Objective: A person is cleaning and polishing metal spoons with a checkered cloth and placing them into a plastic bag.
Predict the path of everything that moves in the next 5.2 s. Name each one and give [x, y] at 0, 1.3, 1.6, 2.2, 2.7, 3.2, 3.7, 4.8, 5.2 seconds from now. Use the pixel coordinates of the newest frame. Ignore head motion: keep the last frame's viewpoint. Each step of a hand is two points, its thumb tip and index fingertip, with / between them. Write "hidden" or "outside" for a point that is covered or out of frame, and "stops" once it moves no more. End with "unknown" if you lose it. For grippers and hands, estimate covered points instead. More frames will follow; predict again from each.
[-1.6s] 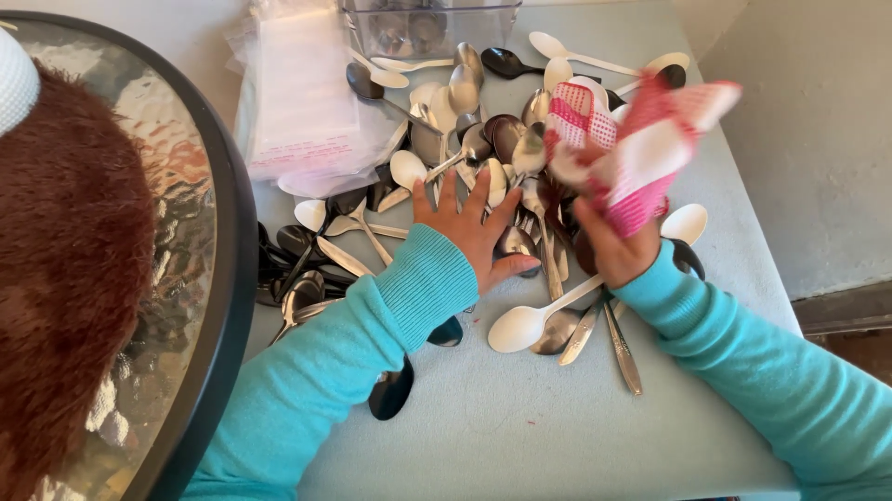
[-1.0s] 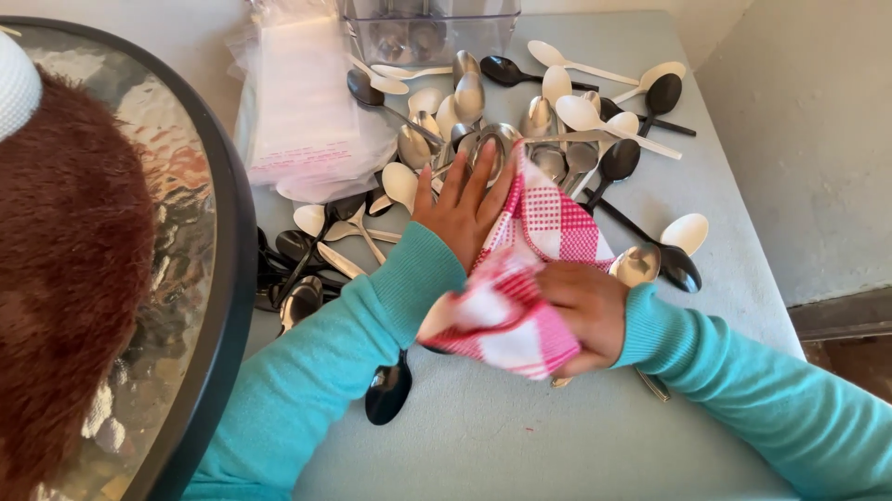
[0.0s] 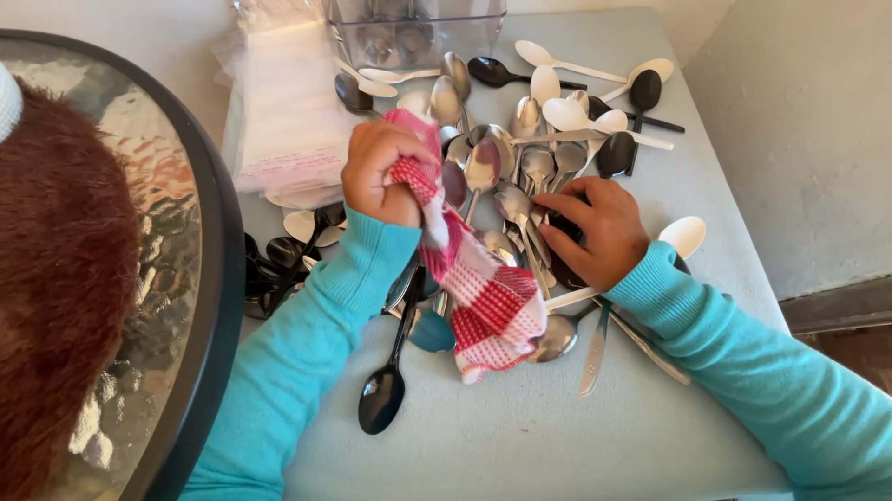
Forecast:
red and white checkered cloth: [467, 264] [503, 305] [499, 292] stops
metal spoon: hidden [630, 128] [653, 140] [431, 136] [443, 138] [453, 138] [461, 148] [430, 167] [425, 168]
large metal spoon: hidden hidden hidden hidden [547, 223] [585, 133] [573, 155] [611, 138] [571, 160]
left hand: [419, 148]/[439, 166] [548, 278]/[525, 263] [539, 264]/[525, 248] [476, 194]/[481, 158] [427, 149]/[495, 180] [463, 164]/[503, 177] [485, 183]/[510, 177] [481, 180]/[512, 183] [523, 266]/[517, 259]
right hand: [546, 223]/[540, 197] [579, 197]/[607, 142] [588, 192]/[619, 162] [549, 238]/[539, 214] [542, 235]/[534, 201] [602, 183]/[605, 149] [581, 199]/[572, 188] [596, 190]/[584, 178] [557, 223]/[570, 208]

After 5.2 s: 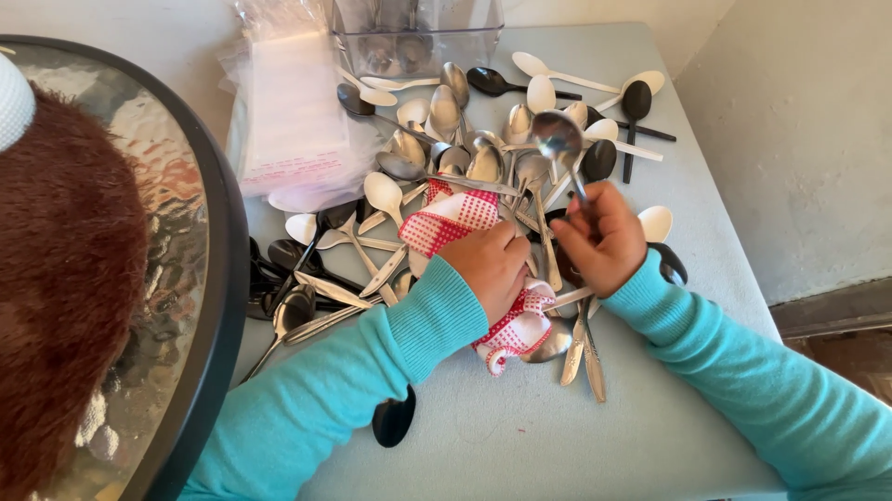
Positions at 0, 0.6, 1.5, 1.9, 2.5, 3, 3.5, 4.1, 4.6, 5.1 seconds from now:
red and white checkered cloth: [467, 237] [467, 237] [467, 237] [467, 237] [467, 237] [467, 237] [467, 237] [467, 237] [473, 272] [532, 229]
large metal spoon: [571, 167] [537, 199] [523, 225] [570, 182] [637, 179] [593, 189] [593, 198] [578, 207] [346, 104] [355, 106]
large metal spoon: hidden hidden hidden [534, 203] [576, 192] [533, 157] [523, 169] [562, 200] [380, 97] [387, 98]
white plastic spoon: [569, 298] [569, 298] [569, 298] [569, 298] [569, 298] [569, 298] [569, 298] [569, 298] [623, 264] [599, 200]
left hand: [524, 270]/[518, 263] [505, 266]/[504, 257] [501, 282]/[507, 238] [511, 275]/[519, 221] [568, 274]/[566, 250] [512, 213]/[535, 211] [513, 210]/[539, 222] [532, 234]/[548, 256] [386, 154]/[424, 157] [389, 154]/[426, 154]
right hand: [557, 228]/[570, 214] [533, 252]/[549, 248] [529, 264]/[541, 256] [546, 245]/[576, 247] [568, 230]/[615, 251] [595, 213]/[579, 248] [569, 226]/[545, 212] [544, 253]/[534, 213] [507, 327]/[473, 300] [608, 195]/[576, 225]

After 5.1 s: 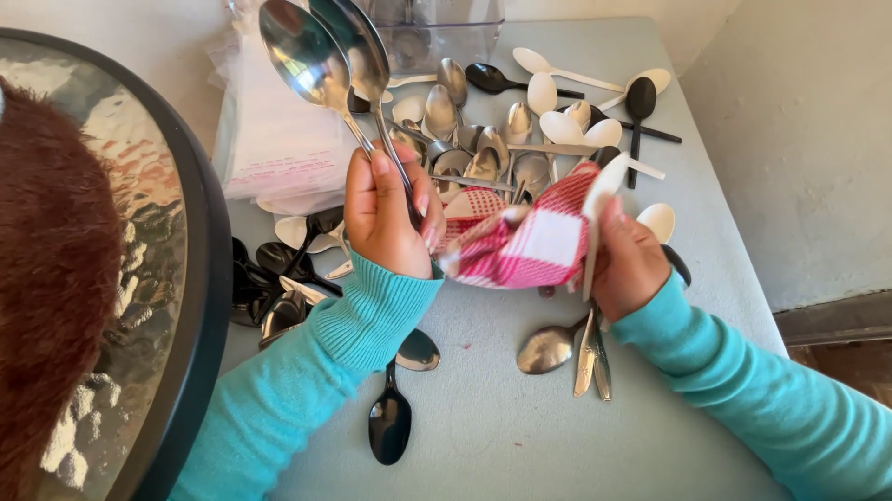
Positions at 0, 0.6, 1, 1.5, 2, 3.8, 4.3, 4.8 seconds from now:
red and white checkered cloth: [527, 239] [563, 244] [556, 242] [596, 186] [579, 267] hidden [583, 218] [526, 225]
large metal spoon: [339, 106] [525, 168] [504, 161] [469, 157] [506, 192] [438, 159] [472, 202] [395, 118]
large metal spoon: [374, 97] [548, 162] [486, 151] [492, 146] [527, 182] [468, 153] [492, 194] [420, 113]
white plastic spoon: [598, 212] [617, 231] [612, 233] [667, 256] [537, 395] stops
left hand: [376, 157]/[415, 158] [500, 220]/[514, 244] [481, 201]/[500, 221] [467, 210]/[498, 220] [496, 232]/[518, 233] [473, 213]/[467, 217] [525, 245]/[503, 233] [456, 175]/[461, 157]
right hand: [608, 201]/[574, 231] [640, 220]/[603, 220] [637, 178]/[596, 197] [668, 160]/[635, 129] [625, 292]/[597, 248] unknown

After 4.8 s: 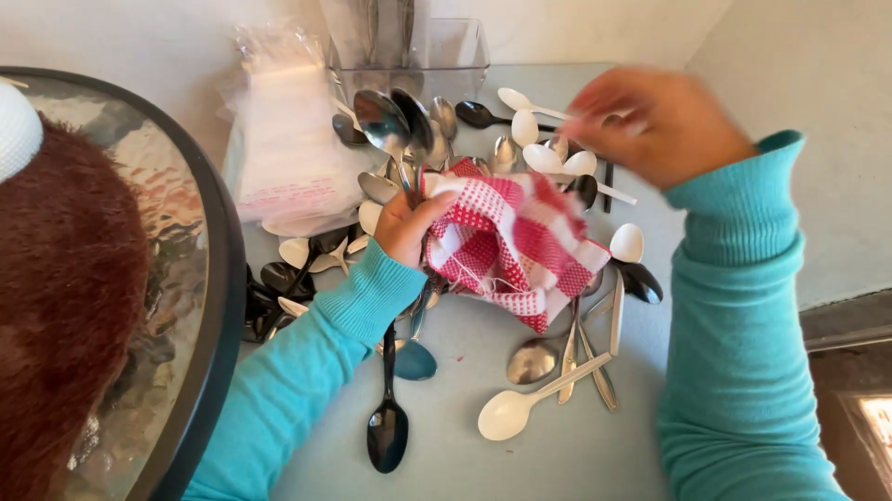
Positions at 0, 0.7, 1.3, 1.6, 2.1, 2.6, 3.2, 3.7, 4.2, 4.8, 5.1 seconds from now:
red and white checkered cloth: [513, 244] [490, 185] [502, 184] [512, 210] [572, 229] [546, 249] [519, 266] [519, 278] [598, 71] [418, 154] [423, 162]
large metal spoon: [394, 150] [341, 143] [279, 132] [286, 121] [405, 132] [455, 166] [445, 158] [433, 146] [401, 166] [428, 174] [437, 171]
large metal spoon: [417, 146] [373, 141] [316, 123] [323, 116] [435, 146] [482, 184] [475, 178] [461, 166] [425, 166] hidden hidden
left hand: [449, 200]/[454, 184] [408, 166]/[411, 158] [355, 143]/[364, 151] [366, 144]/[366, 138] [393, 183]/[460, 191] [479, 280]/[493, 234] [465, 270]/[502, 209] [466, 243]/[486, 183] [427, 183]/[461, 165] [456, 201]/[481, 230] [465, 206]/[485, 234]
right hand: [568, 139]/[576, 112] [574, 140]/[533, 128] [660, 129]/[598, 145] [657, 167]/[641, 206] [661, 132]/[632, 91] [587, 222]/[541, 170] [558, 131]/[570, 134] [505, 239]/[507, 247] [677, 14]/[649, 21] [457, 171]/[465, 130] [458, 170]/[453, 152]

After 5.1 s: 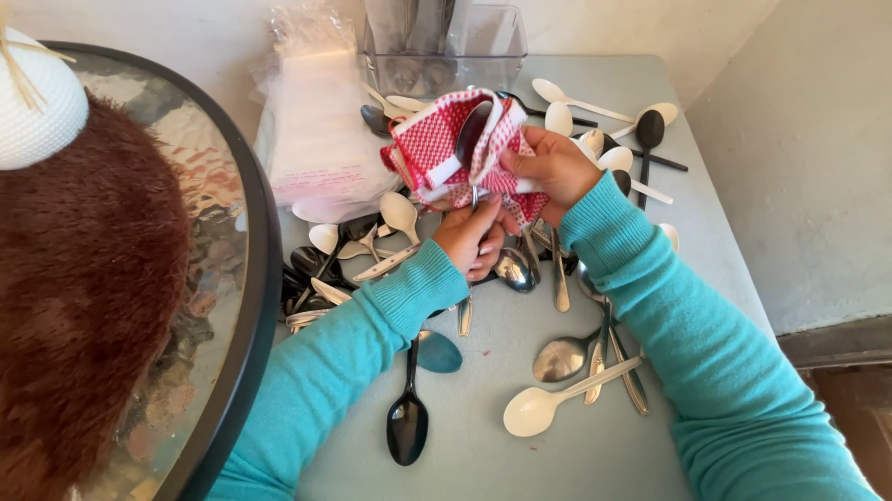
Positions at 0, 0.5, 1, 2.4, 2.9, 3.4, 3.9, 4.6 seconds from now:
red and white checkered cloth: [460, 150] [528, 151] [516, 156] [514, 129] [570, 100] [580, 81] [489, 103] [498, 158]
large metal spoon: [472, 160] [519, 172] [506, 180] [479, 156] [496, 171] [461, 165] [486, 188] [489, 201]
large metal spoon: hidden hidden hidden [515, 182] [539, 186] [495, 176] [499, 220] [512, 231]
left hand: [499, 197]/[517, 226] [524, 219]/[520, 247] [513, 220]/[514, 251] [503, 192]/[506, 221] [513, 209]/[516, 241] [454, 176]/[514, 211] [477, 184]/[518, 236] [492, 193]/[519, 254]
right hand: [496, 159]/[491, 141] [557, 93]/[535, 111] [545, 117]/[533, 135] [533, 113]/[529, 103] [591, 87]/[582, 76] [610, 79]/[608, 54] [487, 156]/[509, 99] [503, 176]/[495, 128]

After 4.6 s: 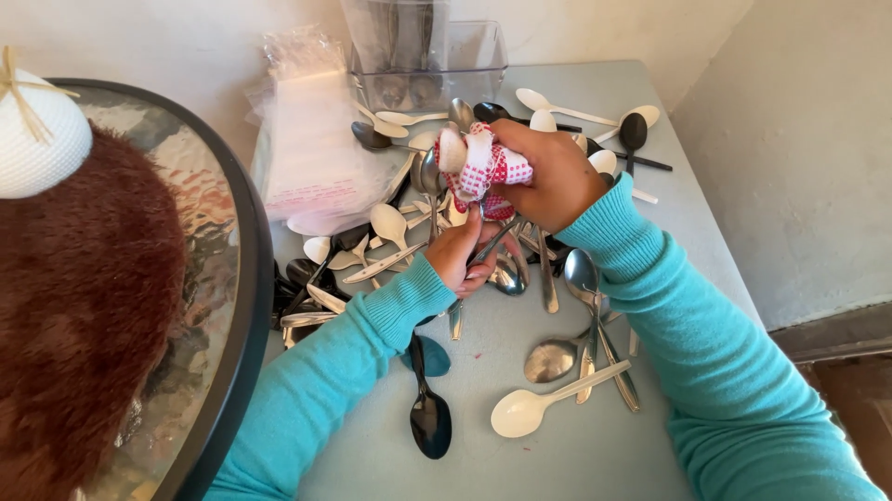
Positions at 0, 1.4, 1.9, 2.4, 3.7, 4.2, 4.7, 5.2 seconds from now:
red and white checkered cloth: [481, 167] [535, 120] [535, 121] [500, 151] [603, 88] [459, 150] [502, 133] [517, 120]
large metal spoon: [475, 209] [496, 192] [505, 173] [508, 171] [498, 175] [489, 188] [482, 199] [476, 209]
large metal spoon: [499, 237] [516, 216] [531, 199] [531, 197] [511, 185] hidden hidden hidden
left hand: [477, 201]/[508, 258] [488, 211]/[505, 255] [484, 210]/[506, 259] [490, 211]/[500, 262] [490, 216]/[512, 232] [477, 217]/[465, 247] [486, 211]/[503, 218] [481, 210]/[499, 217]
right hand: [487, 184]/[475, 139] [533, 114]/[535, 105] [546, 104]/[541, 91] [533, 117]/[507, 118] [638, 52]/[613, 38] [471, 164]/[479, 99] [513, 125]/[504, 126] [523, 114]/[521, 110]

